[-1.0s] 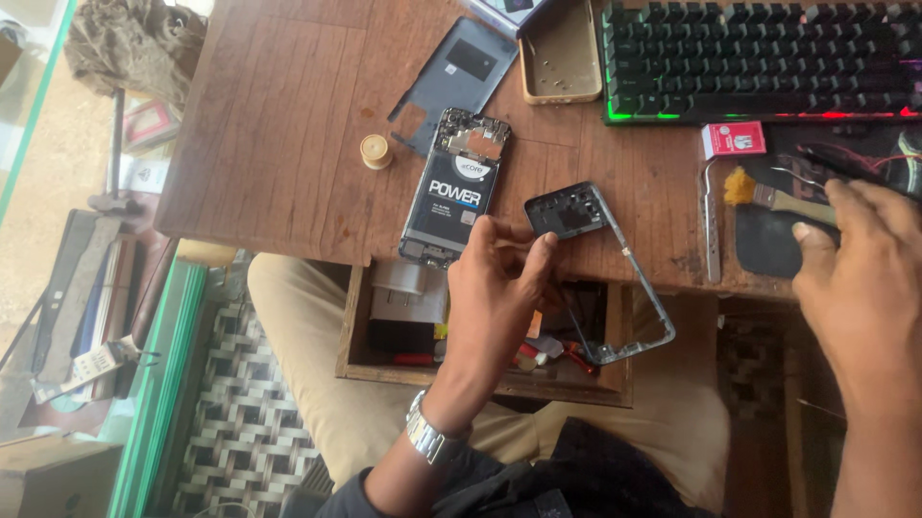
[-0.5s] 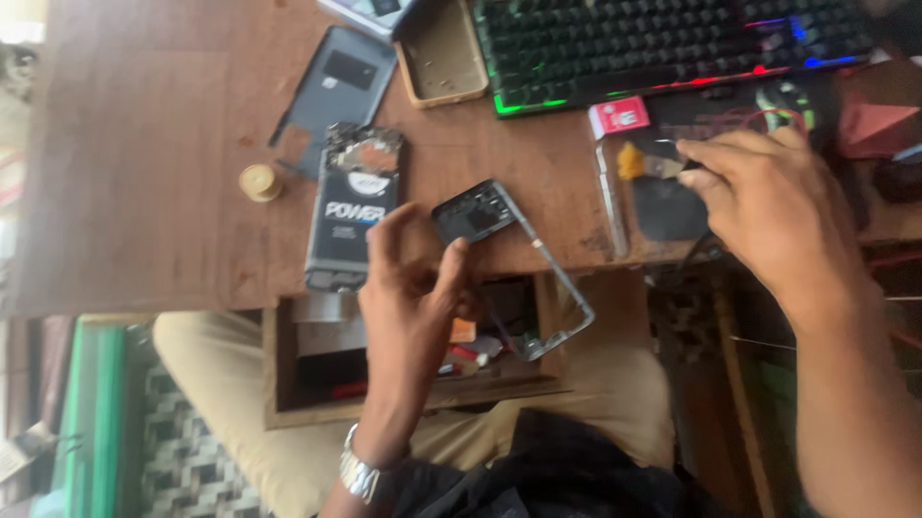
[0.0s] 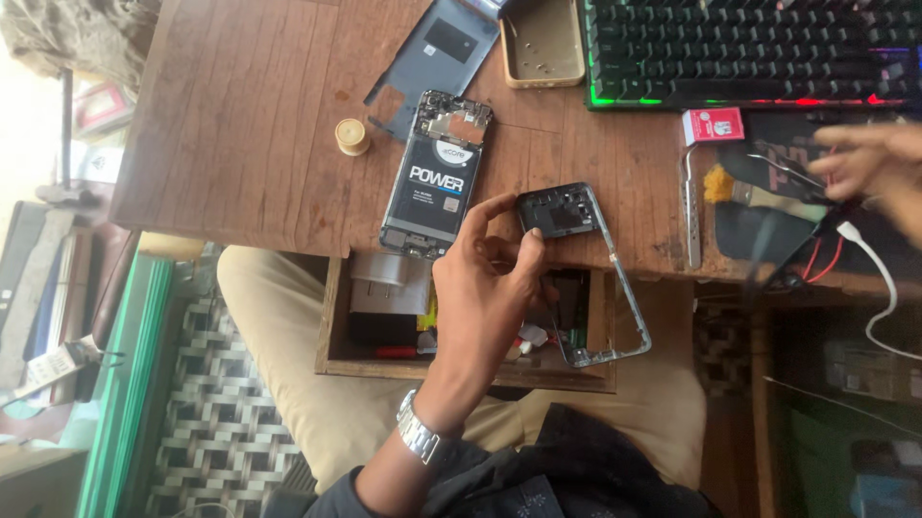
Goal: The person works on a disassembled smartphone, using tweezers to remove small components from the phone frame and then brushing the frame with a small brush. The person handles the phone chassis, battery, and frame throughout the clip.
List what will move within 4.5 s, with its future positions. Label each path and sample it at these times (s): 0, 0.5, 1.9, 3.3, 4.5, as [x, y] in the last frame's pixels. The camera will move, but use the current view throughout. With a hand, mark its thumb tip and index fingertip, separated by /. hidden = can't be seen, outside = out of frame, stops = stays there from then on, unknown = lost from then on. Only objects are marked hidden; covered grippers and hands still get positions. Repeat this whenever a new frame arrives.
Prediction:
black phone frame: [583, 266] [578, 269] [577, 279] [563, 230] [568, 202]
small brush with yellow bristles and pale green handle: [771, 200] [776, 179] [565, 186] [689, 144] [660, 201]
bundle of red, black and white cables: [833, 245] [831, 284] hidden hidden hidden
left hand: [536, 235]/[514, 197] [553, 218]/[533, 205] [550, 221]/[535, 238] [537, 196]/[488, 153] [541, 153]/[513, 153]
right hand: [794, 197]/[793, 156] [773, 202]/[791, 181] [573, 193]/[574, 182] [644, 141]/[641, 134] [640, 213]/[631, 213]

